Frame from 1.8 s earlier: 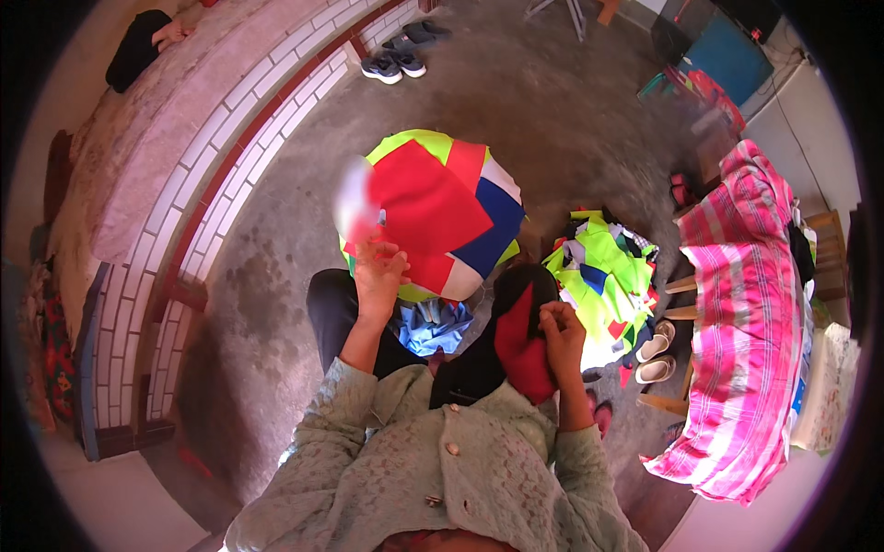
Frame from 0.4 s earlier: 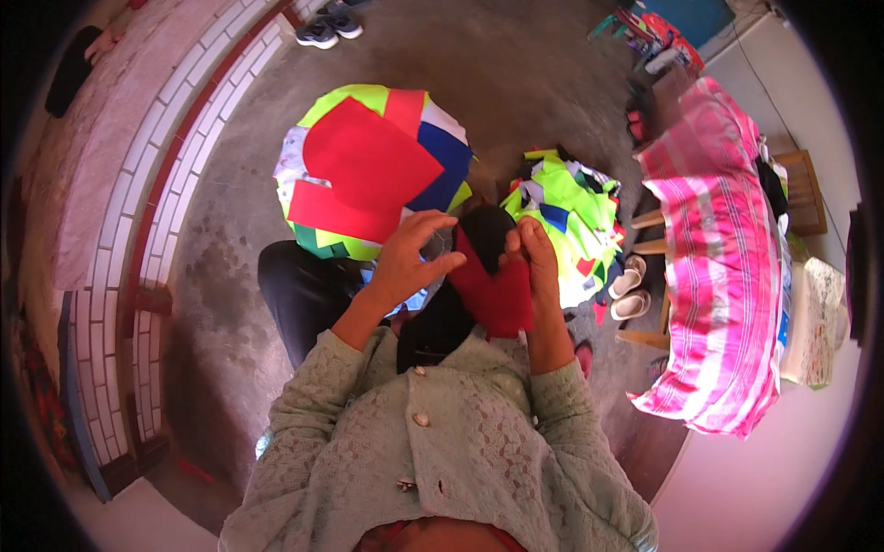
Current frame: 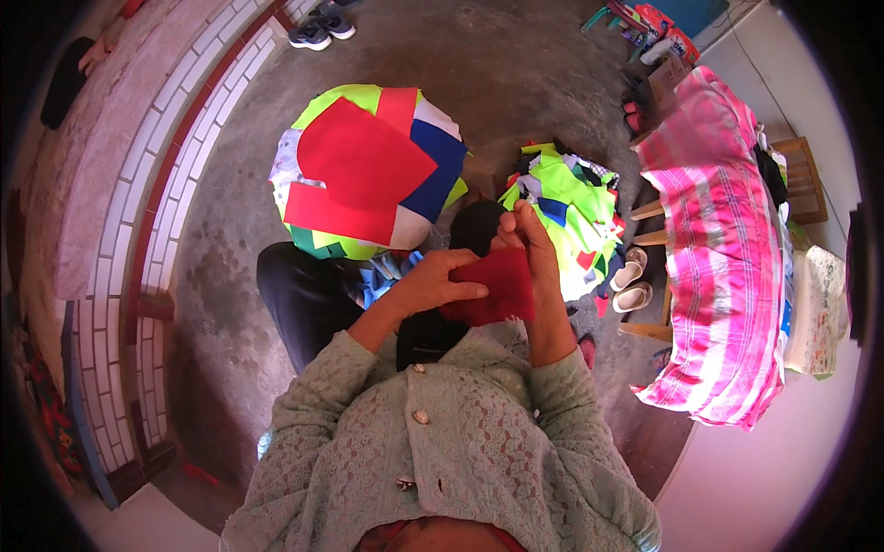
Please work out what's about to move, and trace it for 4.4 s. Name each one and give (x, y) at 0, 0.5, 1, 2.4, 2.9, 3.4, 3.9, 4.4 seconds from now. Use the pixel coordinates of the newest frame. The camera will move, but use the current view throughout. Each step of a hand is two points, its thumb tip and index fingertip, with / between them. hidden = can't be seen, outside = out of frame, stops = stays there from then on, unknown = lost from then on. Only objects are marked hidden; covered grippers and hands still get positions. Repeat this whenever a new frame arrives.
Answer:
large red fabric piece: (497, 287) (402, 208) (380, 177) (410, 153) (408, 163) stops
left hand: (485, 294)/(486, 268) (394, 203)/(406, 193) (378, 156)/(377, 140) (429, 186)/(421, 168) (414, 199)/(396, 185) (391, 212)/(376, 180) (410, 122)/(405, 107) (395, 113)/(400, 102)
right hand: (533, 209)/(518, 205) (492, 234)/(494, 221) (473, 255)/(475, 238) stops

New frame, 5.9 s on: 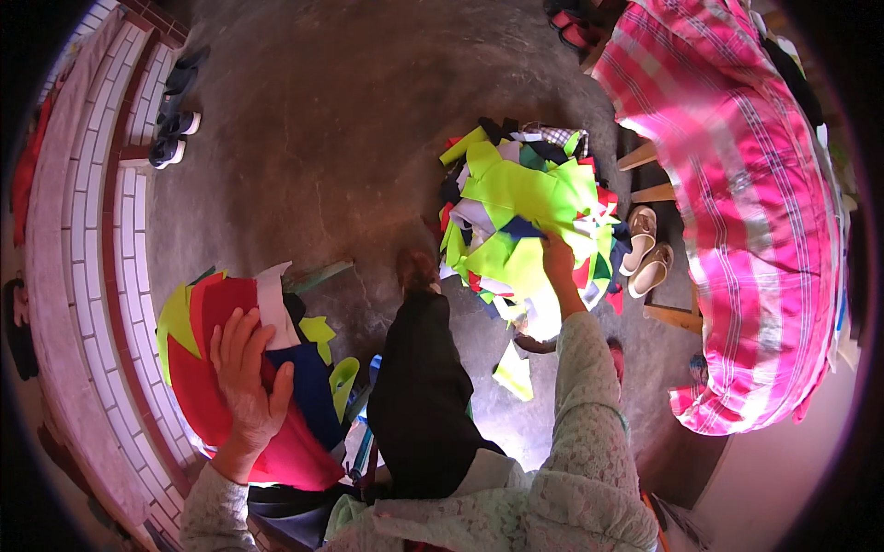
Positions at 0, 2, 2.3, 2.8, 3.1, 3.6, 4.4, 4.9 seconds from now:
notched neon yellow fabric piece: (532, 200) (431, 392) (439, 411) (412, 445) (292, 459) (202, 346) (185, 358) (185, 358)
blue fabric piece: (521, 228) (370, 440) (377, 455) (443, 427) (427, 417) (419, 415) (407, 415) (398, 427)
left hand: (283, 365)/(268, 333) (381, 497)/(377, 501) (402, 506)/(395, 505) (352, 529)/(353, 522) (263, 501)/(262, 491) (170, 348)/(162, 330) (191, 419)/(170, 411) unknown
right hand: (541, 239)/(543, 230) (413, 455)/(394, 427) (408, 470)/(400, 434) (431, 426)/(431, 393) (424, 420)/(429, 393) (419, 423)/(427, 389) (415, 426)/(421, 391) (404, 428)/(411, 400)

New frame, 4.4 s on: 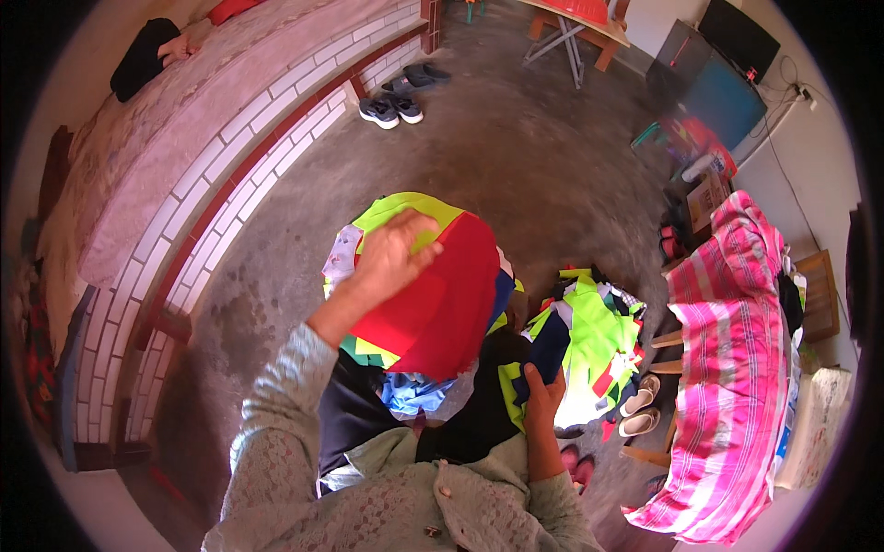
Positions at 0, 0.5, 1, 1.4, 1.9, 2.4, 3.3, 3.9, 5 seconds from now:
blue fabric piece: (548, 345) (545, 344) (547, 346) (545, 344) (539, 345) (535, 346) (375, 276) stops
rounded neon yellow fabric piece: (511, 391) (510, 392) (512, 393) (509, 389) (513, 410) (514, 403) (516, 389) (517, 391) (543, 394)
left hand: (435, 248)/(432, 230) outside outside outside (549, 372)/(537, 339) (541, 361)/(527, 353) (354, 276)/(348, 257) (338, 275)/(319, 251) (360, 283)/(355, 265)
right hand: (528, 368)/(540, 352) (526, 362)/(537, 350) (529, 364)/(539, 350) (527, 363)/(538, 348) (523, 366)/(531, 354) (522, 368)/(530, 357) (525, 366)/(531, 366) (527, 366)/(533, 366) (571, 360)/(568, 345)

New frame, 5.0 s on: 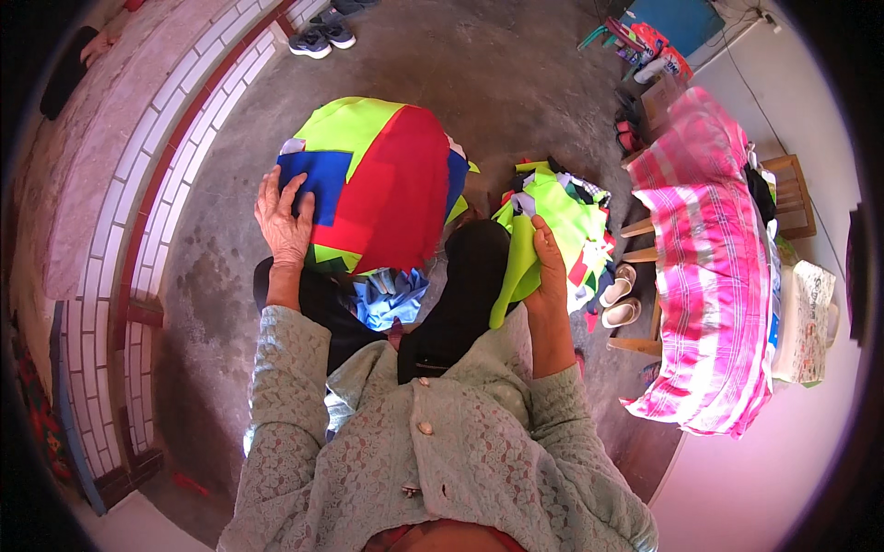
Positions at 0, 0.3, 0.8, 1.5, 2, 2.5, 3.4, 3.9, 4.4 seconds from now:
rounded neon yellow fabric piece: (518, 269) (469, 269) (409, 250) (353, 219) (360, 215) stops
left hand: (308, 194)/(301, 177) (401, 244)/(394, 194) (384, 256)/(385, 236) (310, 210)/(298, 187) (375, 202)/(371, 173) (380, 210)/(371, 175) (379, 210)/(363, 177) (377, 212)/(360, 180) (378, 213)/(356, 182)
right hand: (540, 231)/(534, 218) (501, 231)/(484, 215) (458, 209)/(452, 193) (394, 186)/(392, 179) (405, 199)/(401, 190) (538, 272)/(535, 269) (531, 294)/(533, 294) (554, 283)/(572, 281) (557, 280)/(575, 268)

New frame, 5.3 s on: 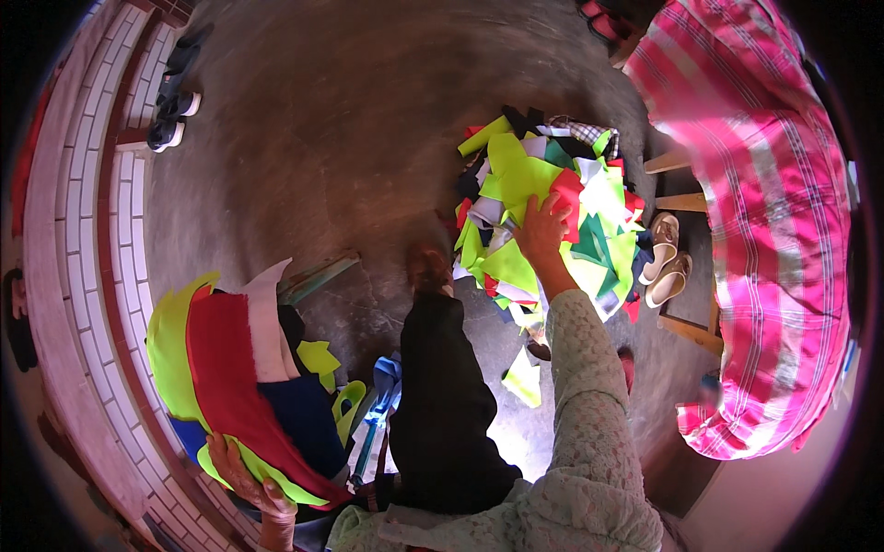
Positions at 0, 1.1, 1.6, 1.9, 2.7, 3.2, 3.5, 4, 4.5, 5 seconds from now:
bunch of neon and gray fabric scraps: (541, 207) (652, 224) (599, 385) (457, 457) (435, 495) (417, 490) (422, 481) (418, 492) stops
long neon yellow fabric strip: hidden (660, 188) (656, 295) (484, 402) (418, 415) (366, 421) (364, 427) (347, 449) (344, 459) (339, 472)
left hand: (268, 480)/(231, 442) (267, 461)/(234, 430) (272, 448)/(235, 427) (274, 444)/(236, 423) (411, 507)/(370, 491) (320, 479)/(319, 468) (307, 492)/(325, 482) (282, 533)/(304, 530) outside outside
right hand: (519, 228)/(537, 197) (721, 238)/(705, 216) (742, 328)/(712, 303) (502, 420)/(466, 403) (433, 452)/(424, 444) (415, 480)/(413, 469) (420, 472)/(415, 460) (412, 493)/(403, 478) (425, 483)/(411, 478) (436, 490)/(422, 487)

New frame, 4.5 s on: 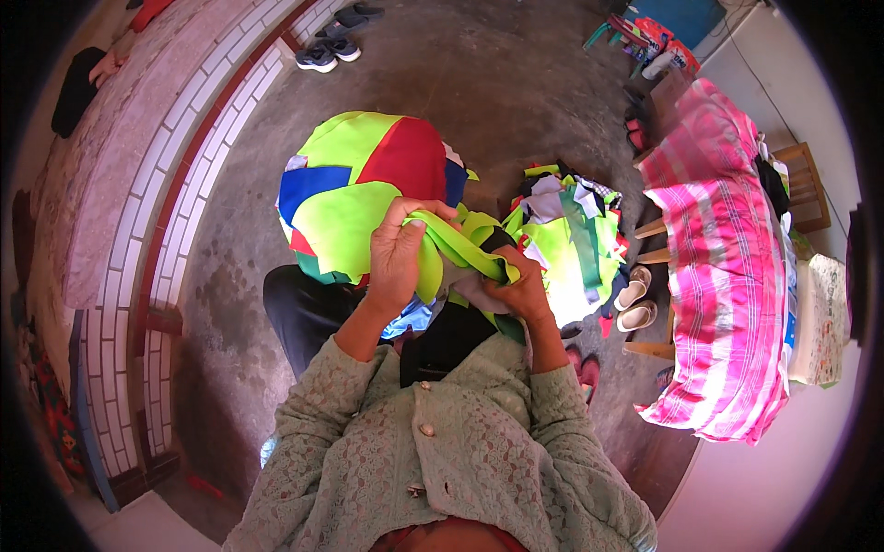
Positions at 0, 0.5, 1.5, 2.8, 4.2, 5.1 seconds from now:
long neon yellow fabric strip: (445, 240) (444, 239) (345, 230) (396, 15) (364, 140) (364, 140)
left hand: (422, 216)/(440, 211) (404, 207)/(425, 202) (194, 191)/(222, 159) outside (277, 154)/(268, 134) (468, 276)/(462, 255)

